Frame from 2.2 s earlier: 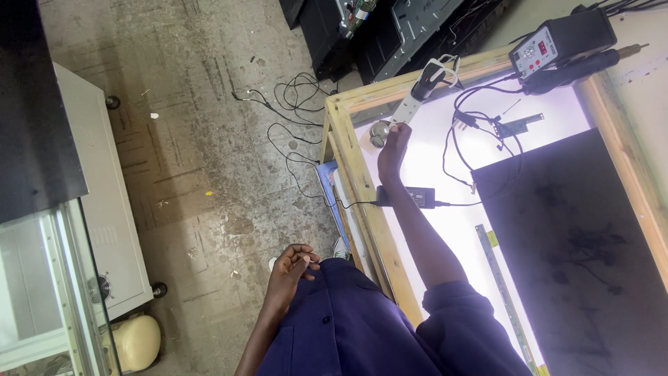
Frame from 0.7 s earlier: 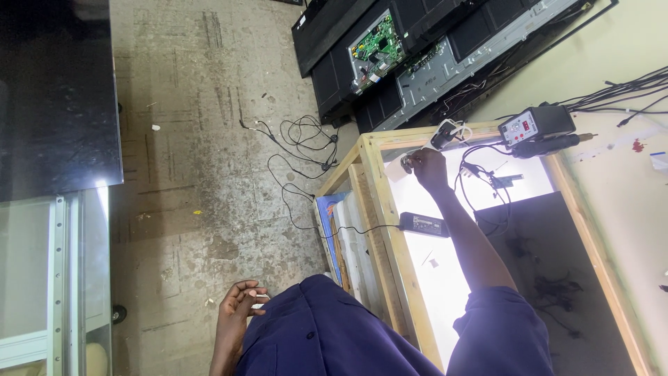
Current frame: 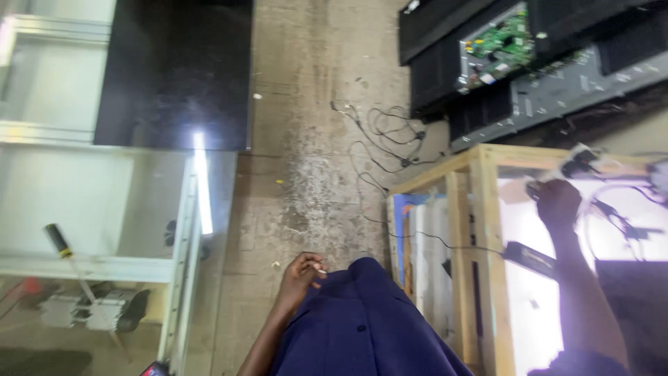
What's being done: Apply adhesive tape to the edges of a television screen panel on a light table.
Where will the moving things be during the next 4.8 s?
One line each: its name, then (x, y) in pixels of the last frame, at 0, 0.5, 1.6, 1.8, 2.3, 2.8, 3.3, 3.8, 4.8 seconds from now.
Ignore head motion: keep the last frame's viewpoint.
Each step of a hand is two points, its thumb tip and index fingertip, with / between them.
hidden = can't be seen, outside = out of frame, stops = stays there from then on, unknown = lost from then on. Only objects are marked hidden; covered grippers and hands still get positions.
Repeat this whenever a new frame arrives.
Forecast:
left hand: (320, 267)/(321, 262) (293, 188)/(296, 185) outside stops

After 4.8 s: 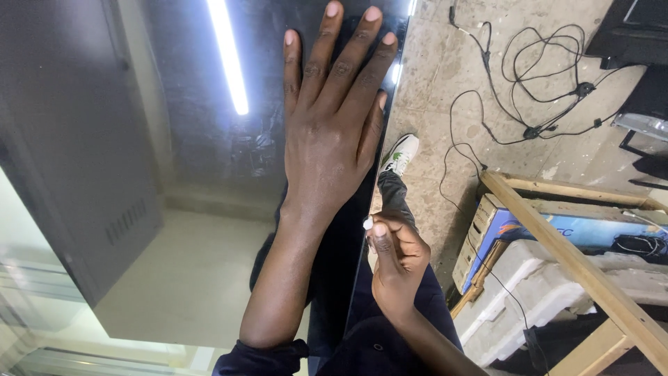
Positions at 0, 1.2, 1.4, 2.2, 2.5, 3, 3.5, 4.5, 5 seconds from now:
small white cotton wad: (368, 223) (371, 203) (380, 160) (388, 176) (386, 166) (368, 222) (367, 227) (371, 202) (384, 181)
left hand: (382, 85)/(395, 36) (384, 90)/(394, 38) (383, 92)/(394, 42) (390, 85)/(398, 29) (387, 82)/(403, 22) (384, 77)/(401, 23) (385, 78)/(397, 32) stops
right hand: (378, 224)/(370, 231) (372, 200)/(371, 211) (378, 172)/(378, 181) (388, 180)/(388, 192) (385, 174)/(386, 186) (369, 218)/(370, 225) (368, 226)/(369, 229) (370, 205)/(372, 214) (387, 185)/(389, 181)

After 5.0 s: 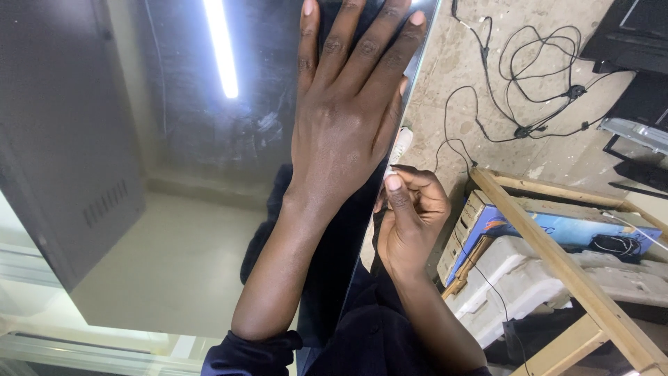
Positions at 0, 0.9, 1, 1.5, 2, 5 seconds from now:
small white cotton wad: (389, 175) (374, 203) (384, 176) (373, 206) (389, 161) hidden
left hand: (400, 70)/(420, 19) (404, 70)/(423, 14) (405, 69)/(423, 13) (402, 70)/(422, 14) (403, 72)/(423, 16) (356, 35)/(333, 14)
right hand: (392, 180)/(394, 176) (377, 199)/(373, 207) (381, 181)/(378, 190) (376, 198)/(372, 208) (384, 174)/(382, 188) outside

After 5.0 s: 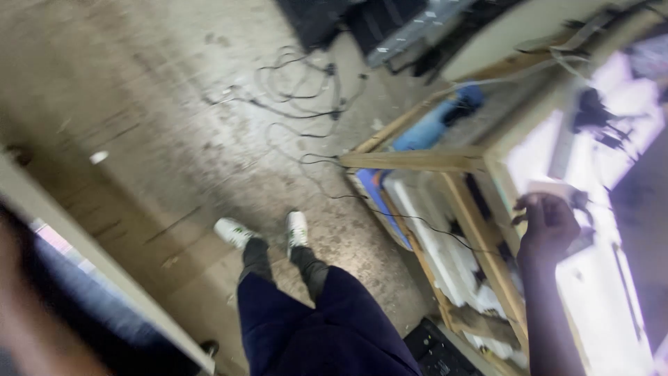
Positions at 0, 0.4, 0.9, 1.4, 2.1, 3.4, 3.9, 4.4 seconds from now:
small white cotton wad: hidden (164, 226) (101, 231) (97, 238) (94, 235) (110, 230) (114, 241) (107, 232)
right hand: (521, 196)/(521, 200) (169, 228)/(171, 222) (102, 234)/(107, 234) (95, 238)/(101, 241) (94, 235)/(97, 236) (110, 235)/(114, 234) (116, 242)/(112, 239) (108, 238)/(114, 242)

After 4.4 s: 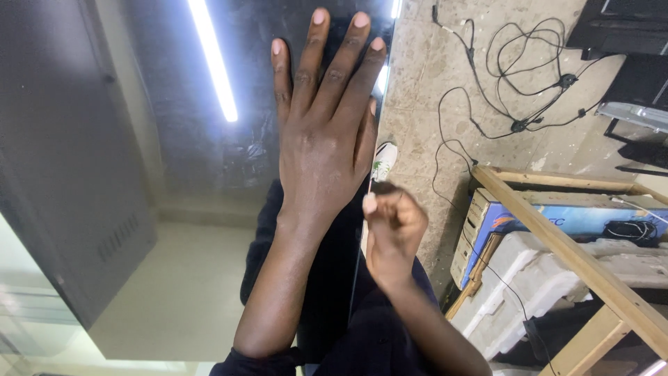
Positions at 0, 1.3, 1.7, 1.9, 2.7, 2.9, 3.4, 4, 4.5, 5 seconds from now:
small white cotton wad: (369, 196) (364, 221) (368, 183) (364, 220) (369, 198) (370, 179) (364, 219) (363, 221) (368, 198) (369, 181)
right hand: (366, 204)/(370, 214) (361, 215)/(366, 224) (366, 192)/(369, 202) (362, 214)/(367, 224) (365, 207)/(370, 218) (367, 192)/(372, 202) (363, 215)/(368, 224) (361, 218)/(369, 228) (363, 207)/(369, 218) (367, 194)/(372, 207)

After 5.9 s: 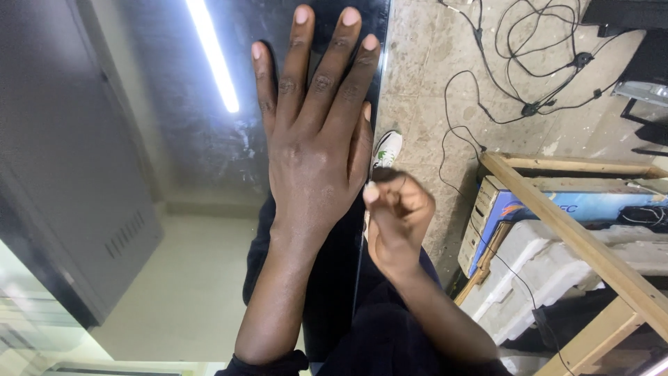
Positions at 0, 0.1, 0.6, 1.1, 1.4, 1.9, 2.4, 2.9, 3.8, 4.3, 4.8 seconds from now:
small white cotton wad: (371, 186) (371, 193) (366, 200) (364, 230) (363, 231) (370, 190) (367, 197) (364, 231) (364, 217) (371, 174) (363, 222)
right hand: (367, 197)/(370, 202) (366, 207)/(371, 214) (364, 205)/(369, 215) (362, 222)/(367, 234) (363, 223)/(367, 234) (364, 203)/(367, 209) (367, 204)/(368, 213) (362, 225)/(369, 239) (363, 218)/(367, 225) (365, 193)/(374, 202) (361, 219)/(381, 239)

